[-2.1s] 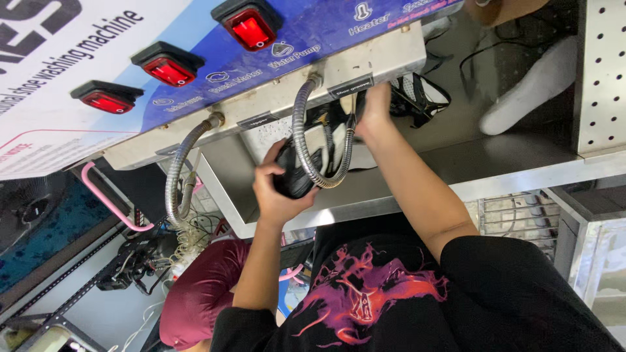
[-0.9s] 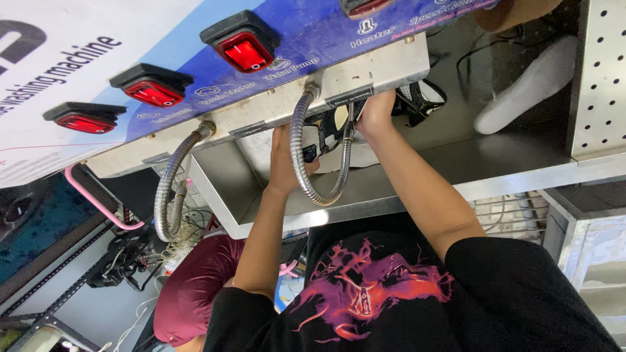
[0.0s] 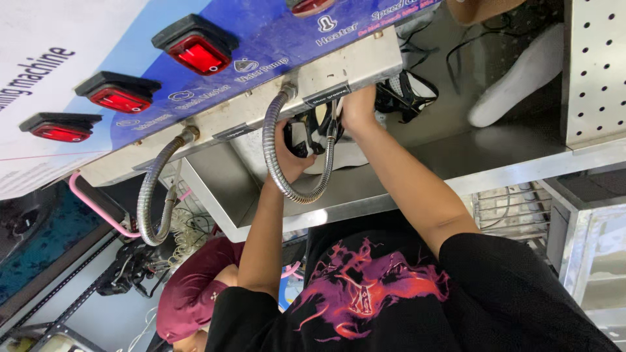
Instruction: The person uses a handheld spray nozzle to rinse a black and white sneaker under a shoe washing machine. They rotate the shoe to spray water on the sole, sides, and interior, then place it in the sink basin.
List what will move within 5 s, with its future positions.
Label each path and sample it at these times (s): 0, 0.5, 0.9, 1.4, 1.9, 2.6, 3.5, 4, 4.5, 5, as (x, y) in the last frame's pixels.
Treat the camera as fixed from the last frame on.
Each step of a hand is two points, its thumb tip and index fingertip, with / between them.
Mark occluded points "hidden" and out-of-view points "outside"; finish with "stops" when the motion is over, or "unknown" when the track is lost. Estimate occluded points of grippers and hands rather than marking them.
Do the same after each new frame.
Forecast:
black and white sneaker: (318, 122) (312, 122) (310, 122) (316, 121) (308, 122) (362, 123) (360, 118) (404, 76) (404, 66) (401, 61)
left hand: (318, 155)/(288, 115) (313, 150)/(288, 114) (311, 149)/(283, 113) (304, 154)/(285, 125) (296, 152)/(281, 126) (347, 151)/(322, 117) (291, 76)/(310, 57) (304, 92)/(326, 80) (332, 92)/(330, 73) (305, 82)/(313, 66)
right hand: (351, 65)/(346, 57) (346, 60)/(345, 49) (341, 51)/(338, 40) (353, 47)/(346, 38) (352, 52)/(345, 46) (374, 110)/(376, 90) (362, 169)/(397, 96) (422, 97)/(457, 30) (502, 15)/(466, 12) (480, 14)/(462, 9)

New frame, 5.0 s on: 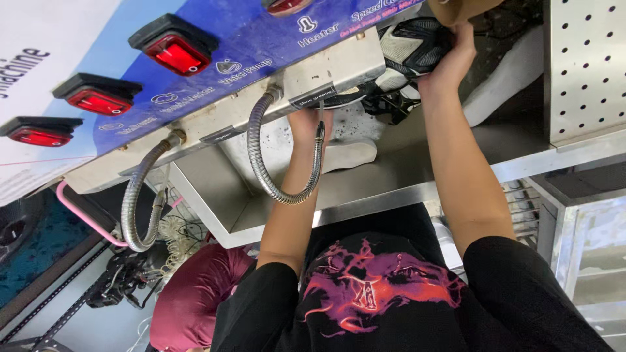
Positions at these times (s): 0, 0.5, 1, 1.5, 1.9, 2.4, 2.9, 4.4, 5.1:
black and white sneaker: (389, 64) (410, 61) (397, 62) (392, 60) (397, 71) (396, 74) (389, 66) (402, 110) (398, 86)
left hand: (295, 86)/(303, 70) (305, 66)/(325, 48) (285, 64)/(303, 45) (277, 68)/(294, 48) (276, 67)/(296, 49) (278, 62)/(298, 46) (273, 69)/(290, 51) (313, 110)/(327, 94) (297, 53)/(314, 37)
right hand: (463, 17)/(447, 13) (495, 28)/(478, 15) (470, 34)/(460, 22) (463, 33)/(457, 18) (464, 53)/(464, 32) (465, 63)/(468, 42) (464, 37)/(461, 18) (514, 103)/(490, 82) (423, 111)/(463, 71)

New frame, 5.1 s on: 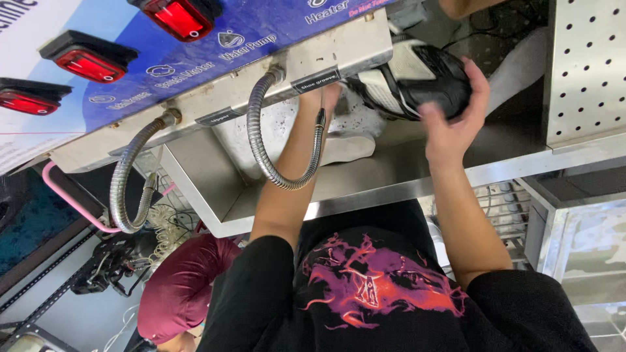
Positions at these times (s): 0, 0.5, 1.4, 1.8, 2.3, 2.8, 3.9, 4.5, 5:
black and white sneaker: (399, 80) (401, 93) (402, 80) (398, 93) (402, 87) (395, 112) (398, 181) (397, 77) (397, 73)
left hand: (298, 41)/(316, 26) (297, 34)/(317, 16) (293, 47)/(307, 32) (281, 57)/(302, 38) (285, 45)/(301, 28) (308, 93)/(328, 73) (300, 199)/(330, 147) (307, 25)/(338, 9) (314, 10)/outside
right hand: (423, 106)/(465, 67) (402, 125)/(468, 75) (404, 109)/(470, 56) (405, 112)/(470, 58) (406, 114)/(477, 54) (426, 160)/(480, 99) (447, 205)/(499, 158) (418, 120)/(459, 71) (415, 108)/(455, 60)

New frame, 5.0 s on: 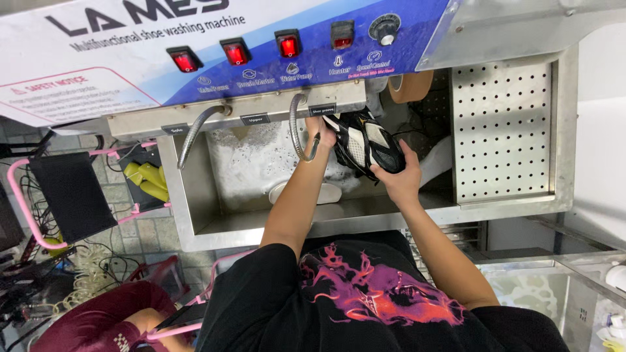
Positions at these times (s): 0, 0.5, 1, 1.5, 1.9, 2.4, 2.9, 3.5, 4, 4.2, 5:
black and white sneaker: (364, 142) (359, 149) (357, 149) (350, 150) (360, 142) (355, 135) (348, 136) (351, 133) (358, 128) stops
left hand: (315, 92)/(324, 87) (305, 102)/(323, 93) (311, 102)/(320, 91) (307, 107)/(319, 106) (296, 98)/(312, 91) (294, 98)/(307, 92) (290, 125)/(296, 114) (288, 131)/(299, 118) (279, 118)/(291, 112) (274, 123)/(286, 116) (276, 118)/(287, 110)
right hand: (374, 167)/(401, 141) (371, 179)/(396, 154) (374, 183)/(389, 158) (366, 184)/(382, 155) (373, 168)/(400, 136) (360, 157)/(394, 125) (391, 137)/(394, 117) (419, 120)/(397, 109) (405, 107)/(394, 98) (402, 105)/(393, 97) (403, 96)/(399, 89)

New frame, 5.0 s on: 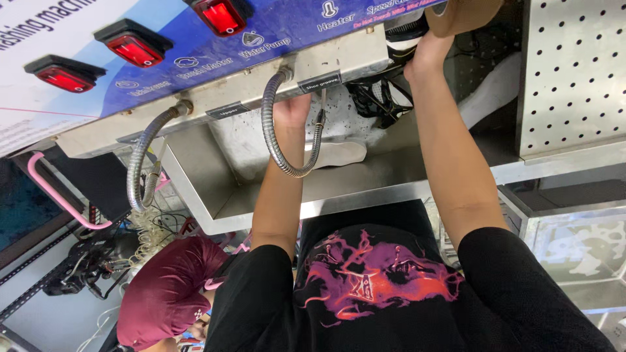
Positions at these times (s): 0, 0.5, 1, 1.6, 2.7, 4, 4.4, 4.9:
black and white sneaker: (381, 61) (350, 83) (347, 86) (347, 86) (352, 87) (344, 89) (339, 87) (342, 96)
left hand: (272, 68)/(285, 54) (254, 87)/(268, 73) (254, 91)/(275, 77) (262, 91)/(272, 79) (269, 89)/(284, 75) (260, 90)/(269, 79) (256, 84)/(270, 73) (257, 95)/(270, 80)
right hand: (444, 1)/outside (416, 34)/(403, 24) (423, 46)/(407, 28) (428, 54)/(413, 37) (437, 59)/(412, 40) (415, 50)/(394, 39) (411, 45)/(394, 34) (420, 73)/(400, 55)

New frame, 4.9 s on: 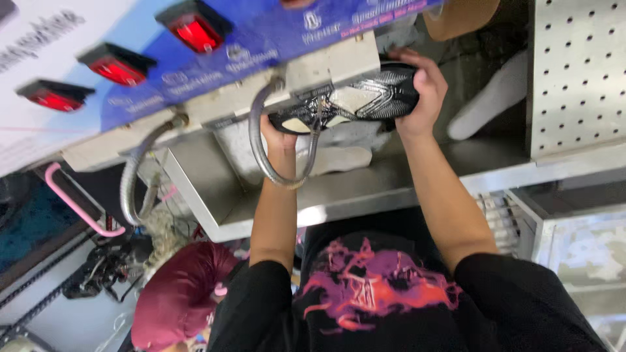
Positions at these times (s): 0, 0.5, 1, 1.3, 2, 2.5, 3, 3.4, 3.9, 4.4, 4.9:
black and white sneaker: (344, 101) (360, 103) (349, 90) (348, 89) (332, 96) (339, 97) (347, 92) (358, 87) (351, 124) (352, 130) (321, 105)
left hand: (261, 102)/(273, 87) (284, 99)/(280, 91) (278, 91)/(277, 74) (275, 92)/(277, 80) (228, 99)/(243, 77) (240, 91)/(262, 69) (259, 86)/(269, 78) (260, 82)/(270, 72) (294, 72)/(305, 64) (332, 73)/(336, 68) (315, 127)/(280, 102)
right hand: (421, 76)/(400, 58) (442, 86)/(416, 75) (419, 50)/(396, 41) (418, 46)/(394, 38) (396, 43)/(381, 31) (395, 51)/(387, 34) (400, 40)/(394, 31) (414, 46)/(401, 46) (361, 167)/(381, 110) (365, 103)/(360, 103) (344, 70)/(341, 58)

